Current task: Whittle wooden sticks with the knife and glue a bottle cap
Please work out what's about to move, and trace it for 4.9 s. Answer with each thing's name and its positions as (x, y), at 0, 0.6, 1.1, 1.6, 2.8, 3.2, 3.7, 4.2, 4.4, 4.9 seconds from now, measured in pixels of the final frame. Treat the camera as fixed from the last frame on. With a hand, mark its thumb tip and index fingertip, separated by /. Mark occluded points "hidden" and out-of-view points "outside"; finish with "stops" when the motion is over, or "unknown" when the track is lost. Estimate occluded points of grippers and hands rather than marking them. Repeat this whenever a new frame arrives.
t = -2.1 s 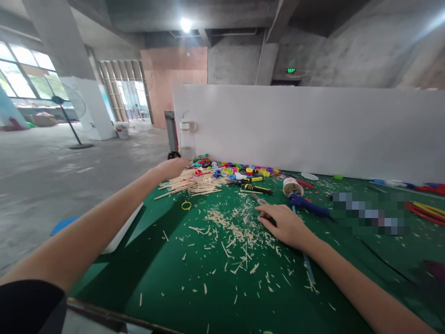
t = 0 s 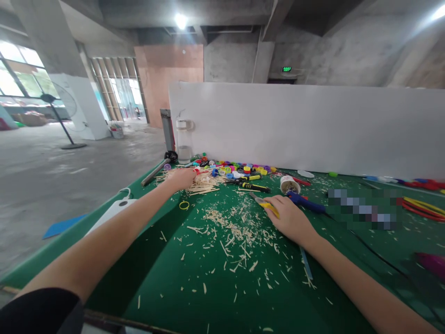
yellow utility knife: (268, 206) (271, 194) (270, 200) (271, 202) (250, 193) (255, 205) (258, 203) (257, 211) (260, 209) (248, 204)
thin wooden stick: hidden hidden (213, 159) (229, 169) (243, 167) (237, 165) (241, 169) (233, 175) (233, 183) (230, 183)
left hand: (193, 179)/(193, 180) (192, 170)/(191, 171) (211, 161)/(216, 158) (239, 146)/(241, 143) (253, 144)/(254, 141) (245, 135)/(244, 131) (250, 148)/(246, 144) (242, 140)/(239, 136) (244, 158)/(245, 152) (237, 161)/(235, 162)
right hand: (267, 207)/(262, 201) (275, 198)/(270, 192) (269, 206)/(265, 200) (269, 208)/(266, 200) (254, 210)/(252, 189) (257, 213)/(253, 201) (258, 210)/(255, 205) (258, 215)/(254, 210) (265, 213)/(260, 207) (250, 209)/(254, 204)

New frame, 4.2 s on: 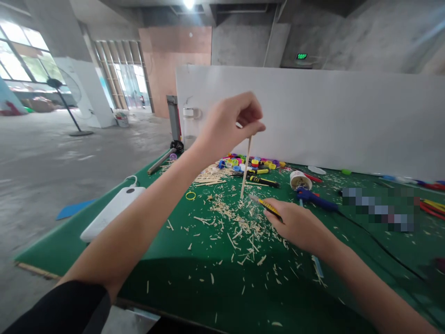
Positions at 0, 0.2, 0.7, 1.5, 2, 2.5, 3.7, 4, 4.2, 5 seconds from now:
yellow utility knife: (266, 206) (269, 204) (259, 198) (263, 187) (264, 195) (261, 189) (262, 190) (260, 189) (260, 195) (264, 192)
thin wooden stick: (246, 167) (244, 176) (241, 176) (245, 176) (243, 182) stops
left hand: (260, 128)/(257, 123) (258, 150)/(259, 142) (250, 152)/(247, 153) (256, 161)/(248, 163) (255, 156)/(249, 160) (256, 159)/(252, 163) (254, 161)/(256, 159) (256, 160)/(260, 161) (257, 160)/(264, 161) (256, 165)/(246, 162)
right hand: (268, 210)/(263, 205) (275, 209)/(269, 202) (262, 203)/(265, 199) (264, 193)/(269, 195) (265, 200)/(267, 196) (262, 193)/(268, 202) (261, 194)/(268, 203) (259, 191)/(266, 201) (262, 196)/(270, 209) (263, 195)/(269, 203)

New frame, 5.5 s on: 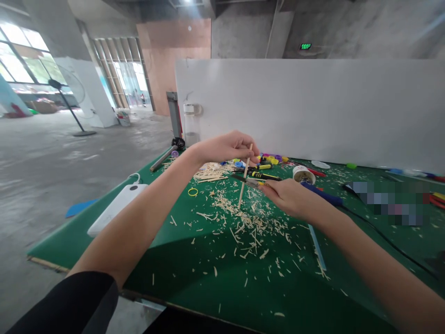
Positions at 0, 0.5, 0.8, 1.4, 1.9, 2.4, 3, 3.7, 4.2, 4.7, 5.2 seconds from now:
yellow utility knife: (261, 185) (267, 187) (266, 187) (267, 188) (264, 185) (264, 190) (267, 185) (273, 185) (269, 186) (264, 184) (270, 185)
left hand: (255, 157)/(260, 160) (256, 161)/(245, 158) (259, 161)/(246, 158) (259, 160)/(250, 162) (260, 160)/(250, 164) (261, 161)/(256, 167) (265, 160)/(254, 166) (258, 161)/(248, 157) (260, 162)/(253, 163) (261, 160)/(259, 165) (256, 160)/(246, 159)
right hand: (259, 187)/(268, 198) (266, 190)/(277, 200) (264, 191)/(274, 201) (266, 191)/(274, 201) (265, 188)/(274, 198) (264, 190)/(275, 203) (267, 188)/(274, 197) (274, 188)/(283, 198) (268, 189)/(276, 198) (262, 188)/(271, 196) (269, 188)/(277, 197)

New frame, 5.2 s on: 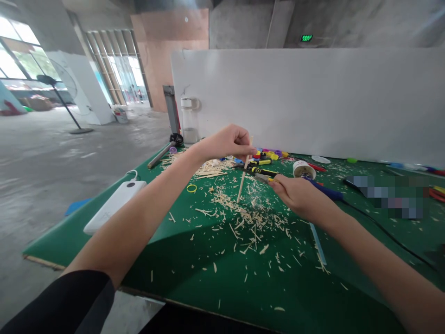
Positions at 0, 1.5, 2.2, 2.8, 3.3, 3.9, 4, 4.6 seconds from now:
yellow utility knife: (270, 180) (264, 181) (270, 178) (264, 178) (258, 179) (266, 179) (265, 178) (259, 177)
left hand: (256, 154)/(246, 153) (257, 156)/(246, 157) (253, 155)/(243, 156) (256, 152)/(244, 153) (256, 152)/(257, 158) (255, 154)/(242, 156) (255, 154)/(245, 156) (258, 154)/(259, 154)
right hand: (269, 183)/(278, 192) (262, 185)/(270, 192) (267, 181)/(276, 192) (263, 182)/(270, 190) (256, 183)/(265, 192) (265, 181)/(271, 190) (264, 182)/(270, 190) (258, 181)/(264, 189)

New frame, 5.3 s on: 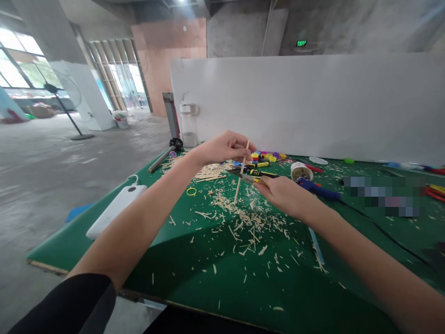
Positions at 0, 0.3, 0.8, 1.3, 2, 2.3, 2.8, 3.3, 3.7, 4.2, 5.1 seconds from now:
left hand: (253, 155)/(256, 155) (251, 155)/(253, 155) (251, 154)/(247, 156) (256, 158)/(257, 159) (250, 157)/(247, 157) (249, 158)/(246, 155) (254, 162)/(256, 161) (254, 160)/(257, 159) (249, 160)/(245, 160) (253, 160)/(244, 163) (251, 160)/(239, 158)
right hand: (254, 183)/(262, 192) (255, 186)/(262, 193) (259, 184)/(265, 193) (255, 184)/(263, 193) (260, 183)/(266, 192) (255, 184)/(262, 193) (254, 184)/(261, 194) (254, 182)/(266, 193) (261, 184)/(271, 195) (257, 187)/(264, 194) (261, 188)/(268, 196)

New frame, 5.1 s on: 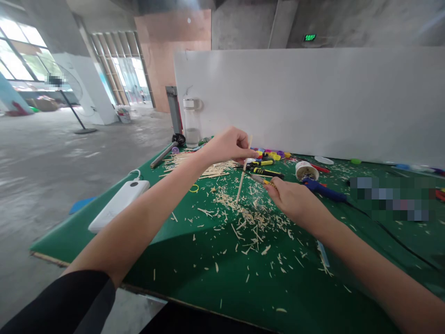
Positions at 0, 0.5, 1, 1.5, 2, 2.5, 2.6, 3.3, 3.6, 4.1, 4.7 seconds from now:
yellow utility knife: (266, 183) (264, 180) (265, 181) (262, 181) (265, 181) (257, 189) (257, 189) (265, 179) (260, 183) (264, 178) (262, 186)
left hand: (257, 158)/(245, 155) (264, 161)/(256, 165) (258, 159)/(244, 157) (261, 161)/(261, 166) (260, 160)/(246, 159) (261, 164)/(258, 169) (260, 162)/(253, 166) (261, 161)/(247, 165) (261, 163)/(254, 168) (261, 160)/(248, 166) (259, 162)/(251, 168)
right hand: (266, 186)/(273, 195) (263, 184)/(271, 194) (265, 184)/(270, 192) (261, 185)/(269, 194) (264, 185)/(269, 193) (257, 194)/(265, 201) (259, 192)/(265, 199) (263, 184)/(269, 193) (261, 187)/(264, 191) (263, 183)/(270, 195) (260, 190)/(266, 195)

